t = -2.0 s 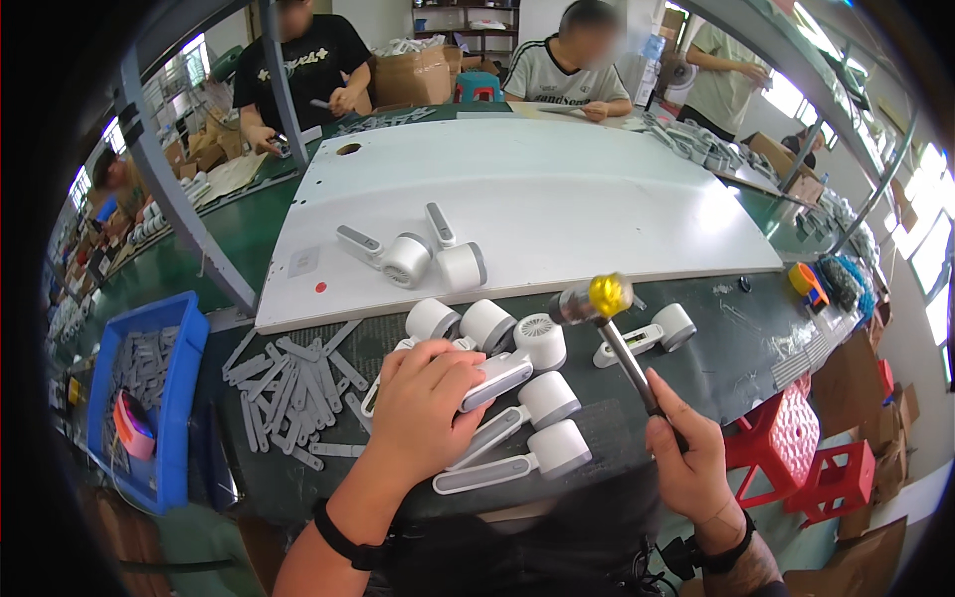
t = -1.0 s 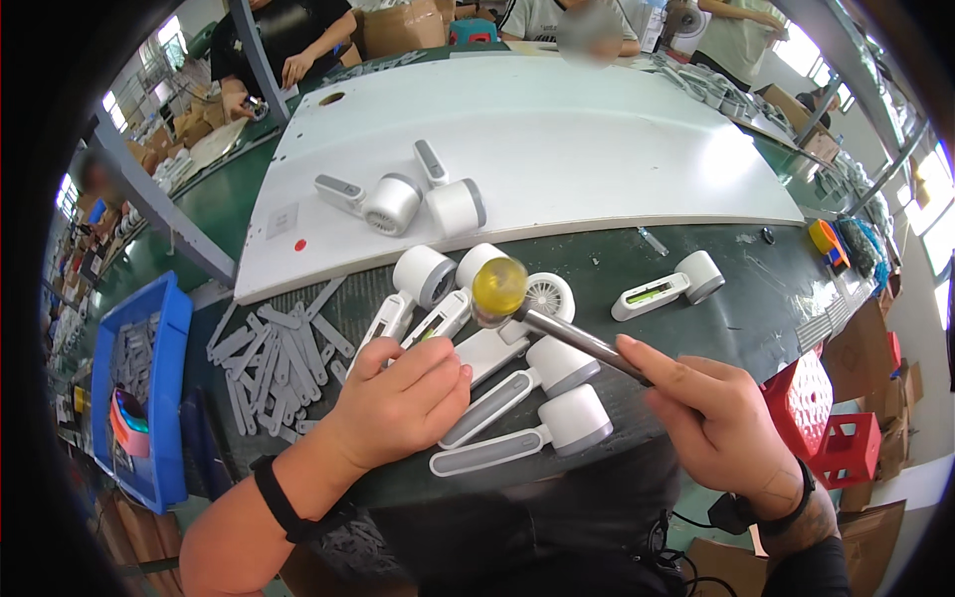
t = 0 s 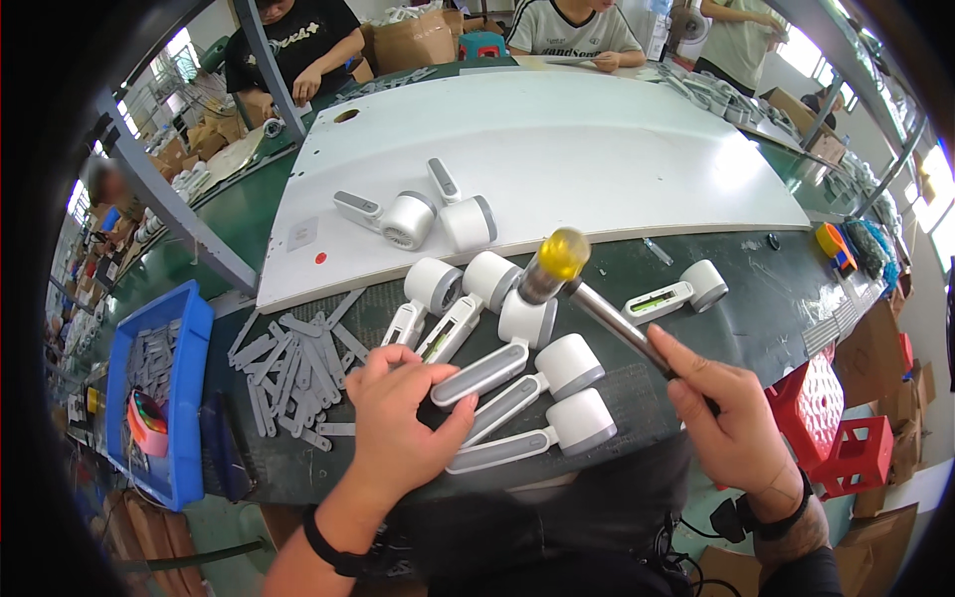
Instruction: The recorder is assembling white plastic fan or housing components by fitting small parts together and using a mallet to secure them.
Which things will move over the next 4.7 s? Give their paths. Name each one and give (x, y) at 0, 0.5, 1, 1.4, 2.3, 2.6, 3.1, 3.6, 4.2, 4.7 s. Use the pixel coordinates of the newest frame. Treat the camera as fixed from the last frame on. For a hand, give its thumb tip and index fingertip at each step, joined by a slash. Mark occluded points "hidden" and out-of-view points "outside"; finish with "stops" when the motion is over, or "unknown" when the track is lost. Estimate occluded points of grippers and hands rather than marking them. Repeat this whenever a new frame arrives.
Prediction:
yellow-headed mallet: (604, 310) (567, 346) (581, 366) (554, 403) (551, 388) (683, 310) (735, 301) (726, 319) (683, 240) (571, 343)
white handheld fan: (506, 354) (500, 366) (504, 375) (511, 363) (505, 371) (510, 370) (625, 218) (600, 81) (600, 81) hidden
white handheld fan: (537, 384) (537, 384) (537, 384) (537, 384) (537, 384) (544, 389) (655, 234) (640, 90) (640, 90) hidden
white handheld fan: (546, 437) (546, 437) (546, 437) (546, 437) (546, 437) (549, 443) (602, 300) (590, 131) stops
white handheld fan: (416, 307) (416, 307) (416, 307) (416, 307) (416, 307) (416, 307) (416, 307) (416, 307) (480, 322) (488, 334)
white handheld fan: (470, 306) (470, 306) (470, 306) (470, 306) (470, 306) (470, 306) (470, 306) (470, 306) (515, 351) (529, 355)
white handheld fan: (680, 293) (680, 293) (680, 293) (680, 293) (680, 293) (680, 293) (680, 293) (680, 293) (668, 299) (581, 393)
left hand: (473, 406)/(460, 377) (476, 409)/(459, 392) (491, 420)/(469, 407) (496, 416)/(471, 401) (491, 420)/(468, 398) (523, 485)/(491, 420) (603, 331)/(576, 253) (434, 276)/(397, 251) (469, 388)/(457, 326) (479, 397)/(466, 354)
right hand: (676, 390)/(654, 330) (647, 427)/(621, 360) (651, 444)/(628, 384) (633, 457)/(597, 414) (626, 443)/(600, 391) (705, 377)/(702, 333) (738, 370)/(735, 335) (735, 383)/(733, 345) (699, 291)/(702, 263) (596, 389)/(617, 336)

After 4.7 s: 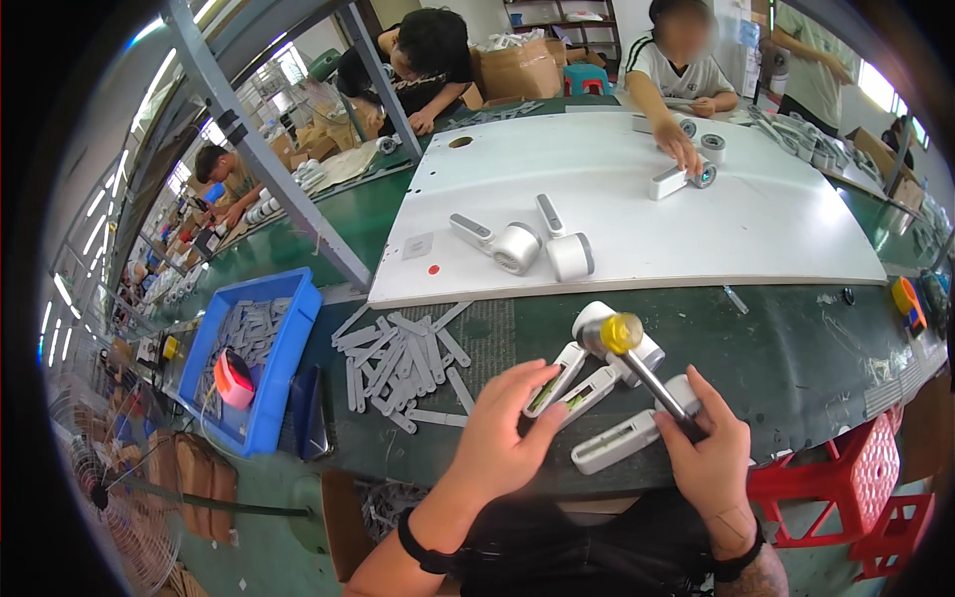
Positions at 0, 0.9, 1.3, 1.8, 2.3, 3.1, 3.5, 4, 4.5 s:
yellow-headed mallet: (646, 375) (630, 406) (707, 415) (676, 394) (643, 406) (611, 421) (603, 424) (721, 416) (732, 435)
white handheld fan: (575, 355) (567, 334) stops
white handheld fan: (606, 378) (600, 357) stops
white handheld fan: (648, 422) (605, 402) stops
grey plastic cover strip: hidden (447, 428) (589, 405) (587, 407) (580, 412) stops
left hand: (557, 409)/(552, 370) (446, 409)/(447, 402) (581, 410)/(587, 392) (583, 410)/(583, 399) (588, 418)/(580, 407) (561, 438)/(539, 418) (563, 436)/(537, 412) (428, 375)/(427, 365) (424, 376)/(430, 365)
right hand: (661, 419)/(688, 374) (654, 441)/(674, 384) (709, 472)/(718, 441) (714, 469)/(713, 411) (701, 470)/(687, 419) (684, 481)/(659, 428) (655, 483)/(632, 431) (740, 478)/(743, 429) (742, 492)/(751, 448)

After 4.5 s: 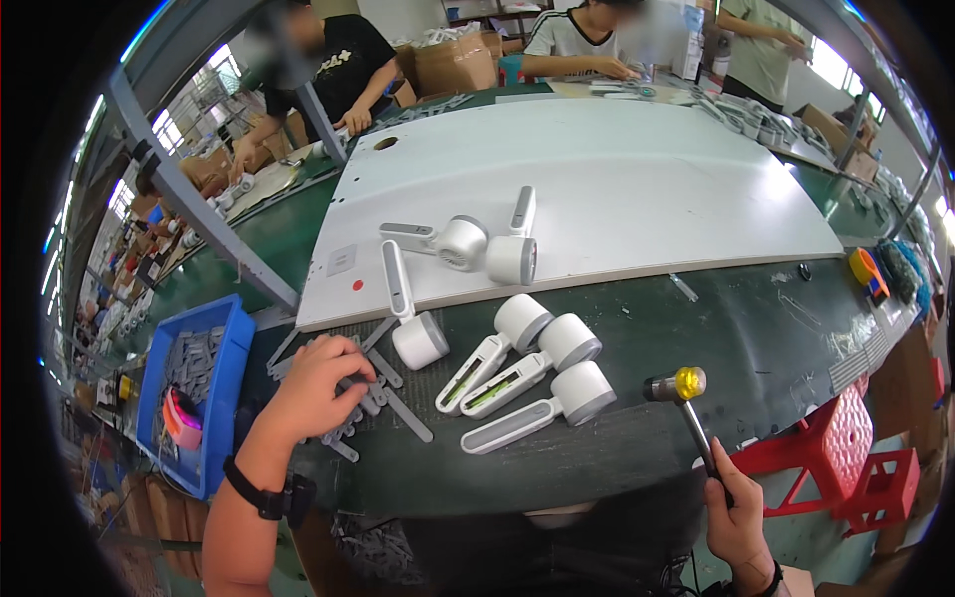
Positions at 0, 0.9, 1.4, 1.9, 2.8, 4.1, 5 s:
yellow-headed mallet: (695, 428) (684, 437) (677, 420) (643, 367) (581, 353) (522, 413) (648, 391)
white handheld fan: (539, 364) (548, 360) (548, 361) (541, 370) (522, 381) (521, 376) (523, 386)
grey plastic cover strip: (355, 385) (529, 368) (529, 372) (517, 382) (483, 402) stops
left hand: (364, 397)/(369, 386) (520, 368)/(527, 345) (520, 375)/(529, 356) (519, 390)/(525, 369) (494, 425)/(473, 399) (493, 421)/(468, 405) (455, 366)/(450, 353)
right hand: (711, 485)/(717, 440) (703, 493)/(706, 447) (693, 483)/(697, 434) (684, 441)/(680, 382) (642, 436)/(621, 365) (590, 476)/(557, 430) (688, 460)/(681, 407)

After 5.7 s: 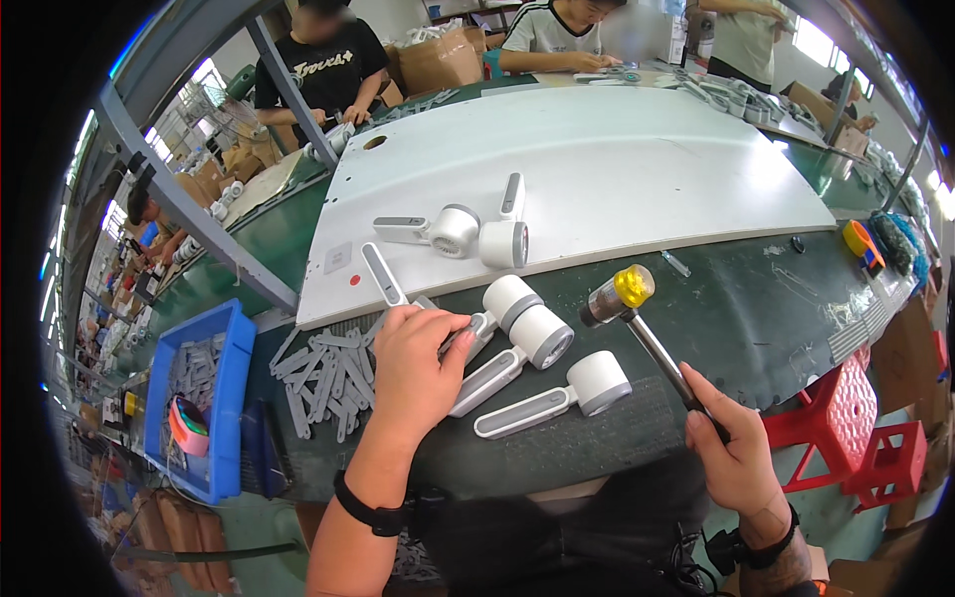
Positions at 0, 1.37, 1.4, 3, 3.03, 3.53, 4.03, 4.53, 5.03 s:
yellow-headed mallet: (652, 345) (528, 314) (529, 303) (497, 313) (499, 338) (517, 318) (505, 343) (499, 373) (526, 356)
white handheld fan: (488, 321) (500, 331) (502, 329) (504, 330) (505, 331) stops
grey plastic cover strip: (463, 334) (479, 345) (481, 344) (474, 354) (476, 354) (473, 355) (477, 354) (482, 354) (475, 360)
left hand: (469, 337)/(465, 322) (487, 347)/(473, 345) (488, 346)/(474, 344) (468, 375)/(452, 360) (468, 375)/(452, 360) (472, 377)/(455, 363) (479, 378)/(459, 356) (481, 379)/(444, 348) (476, 383)/(458, 351)
right hand: (692, 419)/(684, 365) (613, 355)/(575, 305) (616, 353)/(577, 303) (585, 397)/(543, 345) (587, 401)/(545, 351) (595, 394)/(560, 335) (572, 424)/(534, 367) (573, 429)/(539, 377) (599, 411)/(579, 355)

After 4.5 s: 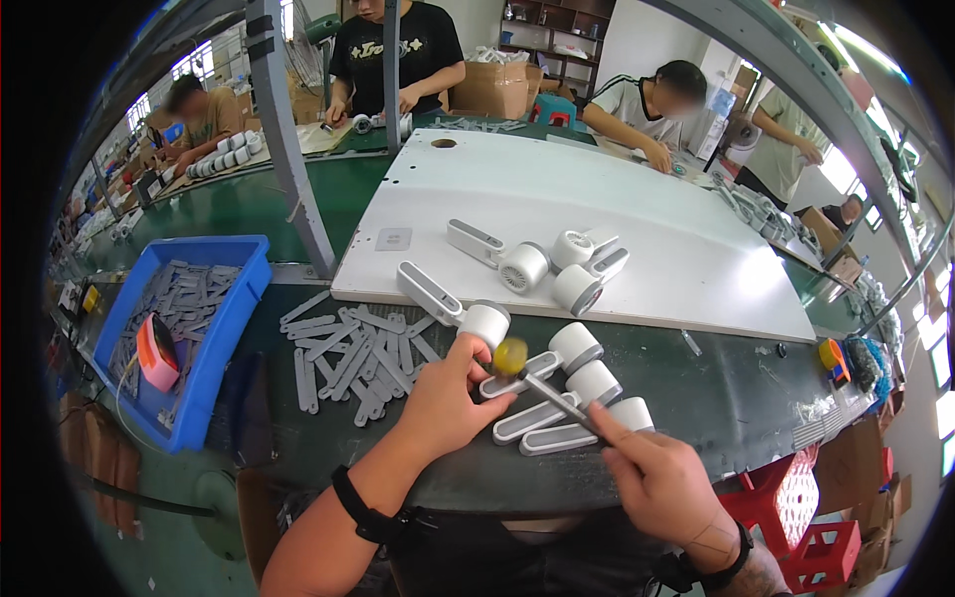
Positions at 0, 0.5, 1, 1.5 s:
yellow-headed mallet: (552, 394) (574, 385) (778, 376) (751, 384)
white handheld fan: (549, 361) (544, 364) (538, 371) (569, 383)
white handheld fan: (567, 401) (567, 401) (567, 401) (599, 409)
grey plastic cover strip: (533, 418) (533, 418) (533, 418) (568, 426)
grey plastic cover strip: (521, 375) (513, 378) (507, 388) (546, 405)
left hand: (512, 397)/(486, 359) (508, 400)/(498, 366) (497, 426)/(484, 384) (552, 457)/(558, 386)
right hand: (607, 456)/(592, 405) (627, 445)/(622, 394) (769, 425)/(782, 397) (758, 422)/(771, 393)

